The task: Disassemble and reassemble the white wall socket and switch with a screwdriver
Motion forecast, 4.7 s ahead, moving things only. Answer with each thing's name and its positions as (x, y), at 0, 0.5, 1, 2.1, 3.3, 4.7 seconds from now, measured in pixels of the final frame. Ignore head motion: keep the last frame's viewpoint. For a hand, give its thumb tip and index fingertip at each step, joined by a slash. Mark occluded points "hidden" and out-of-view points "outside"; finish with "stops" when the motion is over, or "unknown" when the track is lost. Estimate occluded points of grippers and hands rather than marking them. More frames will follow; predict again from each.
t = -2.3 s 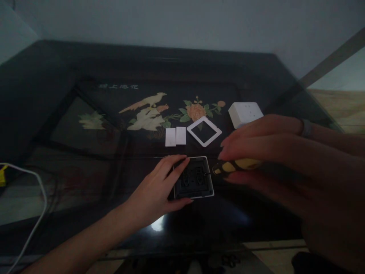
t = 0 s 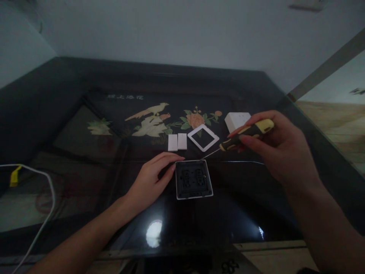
yellow and black screwdriver: (242, 136) (212, 153) (201, 158) stops
left hand: (174, 164)/(184, 161) (163, 155)/(166, 154) (167, 163)/(168, 162) (180, 174)/(183, 175) (181, 179)/(182, 179) (180, 173)/(181, 170)
right hand: (236, 139)/(245, 127) (220, 153)/(220, 148) (209, 161)/(206, 157) (191, 206)/(186, 169) (190, 201)/(185, 169) (189, 201)/(185, 170)

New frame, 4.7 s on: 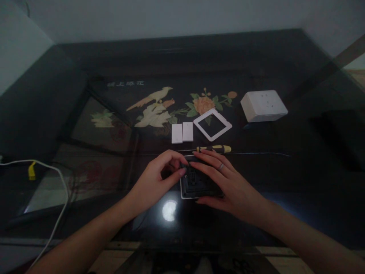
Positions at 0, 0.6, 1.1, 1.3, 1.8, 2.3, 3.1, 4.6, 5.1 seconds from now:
yellow and black screwdriver: (206, 149) (206, 149) (206, 149) (225, 149) (212, 117) (148, 138) (145, 146) (182, 167) (172, 153)
left hand: (184, 170)/(186, 167) (184, 170)/(188, 169) (197, 161)/(202, 159) (226, 157)/(224, 146) (219, 123)/(219, 117) (146, 130)/(129, 103) (145, 150)/(123, 125) (183, 173)/(203, 158) (188, 170)/(200, 148)
right hand: (196, 199)/(190, 166) (196, 201)/(190, 165) (238, 155)/(236, 137) (249, 144)/(248, 130) (248, 150)/(240, 144) (206, 197)/(197, 160) (207, 193)/(197, 161) stops

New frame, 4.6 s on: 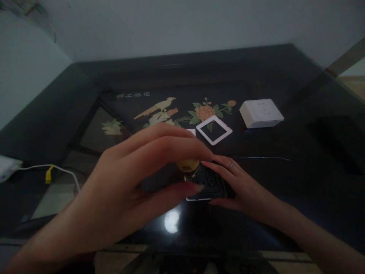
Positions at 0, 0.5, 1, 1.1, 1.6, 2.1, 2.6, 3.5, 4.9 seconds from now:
yellow and black screwdriver: (188, 167) (179, 155) (173, 149) (174, 148) (179, 151) (178, 152) (176, 149) (177, 152) (184, 156)
left hand: (189, 170)/(205, 156) (194, 167)/(203, 148) (192, 159)/(195, 146) (186, 152)/(193, 138) (190, 159)/(198, 141) (191, 163)/(196, 144) (185, 156)/(195, 133) (190, 162)/(193, 147) (194, 168)/(202, 152)
right hand: (210, 197)/(202, 164) (210, 197)/(201, 163) (211, 197)/(201, 162) (211, 197)/(201, 162) (210, 197)/(200, 162) (211, 197)/(201, 162) (211, 197)/(200, 162) (198, 200)/(193, 171) (203, 209)/(196, 163)

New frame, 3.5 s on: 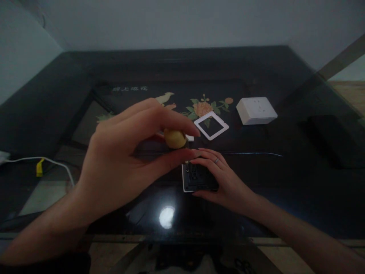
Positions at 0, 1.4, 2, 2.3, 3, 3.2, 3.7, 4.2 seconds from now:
yellow and black screwdriver: (177, 142) (186, 142) (179, 145) (183, 142) (184, 146) (184, 144) (184, 142) (184, 146)
left hand: (190, 150)/(193, 134) (194, 155)/(202, 138) (194, 151)/(196, 138) (178, 145)/(203, 129) (176, 150)/(204, 135) (188, 148)/(203, 138) (185, 151)/(203, 133) (179, 155)/(203, 129)
right hand: (195, 192)/(191, 164) (200, 200)/(194, 156) (200, 192)/(194, 155) (201, 191)/(193, 155) (201, 191)/(192, 154) (199, 195)/(193, 156) (199, 191)/(194, 155) (198, 192)/(194, 156)

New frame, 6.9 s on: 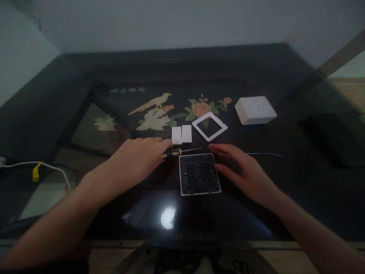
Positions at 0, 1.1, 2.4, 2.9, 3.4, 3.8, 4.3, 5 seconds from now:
yellow and black screwdriver: (173, 152) (166, 156) stops
white rectangular rocker cover: (186, 134) (186, 134) (186, 134) (186, 134) (186, 134) (186, 134) (187, 134) (214, 156)
left hand: (161, 156)/(167, 153) (191, 198)/(192, 155) (192, 193)/(193, 158) (193, 205)/(186, 149) (187, 198)/(187, 153) (190, 199)/(189, 156) (180, 174)/(190, 167) (182, 177)/(192, 164)
right hand: (215, 165)/(207, 147) (213, 193)/(200, 158) (211, 190)/(201, 159) (222, 199)/(208, 143) (210, 199)/(200, 158) (215, 190)/(205, 151) (187, 143)/(181, 126) (215, 171)/(209, 146)

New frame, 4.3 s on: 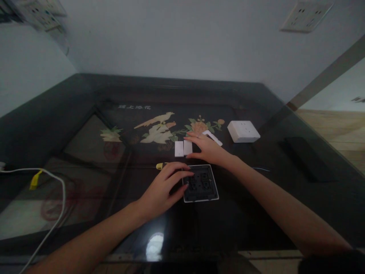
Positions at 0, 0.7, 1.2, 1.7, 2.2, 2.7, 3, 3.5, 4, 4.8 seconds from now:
white rectangular rocker cover: (188, 148) (213, 166) (207, 181) stops
left hand: (184, 183)/(194, 176) (185, 185)/(195, 174) (189, 191)/(196, 175) (188, 192)/(198, 180) (187, 193)/(202, 188) (186, 193)/(202, 190) (186, 193)/(203, 189) (186, 195)/(203, 190) (190, 197)/(207, 193) (191, 198)/(202, 181)
right hand: (188, 156)/(184, 140) (215, 179)/(210, 157) (209, 197)/(200, 177) (209, 196)/(200, 180) (206, 194)/(199, 173) (205, 178)/(200, 167) (205, 178)/(200, 167) (205, 180)/(200, 165) (204, 179)/(200, 167) (205, 201)/(201, 168)

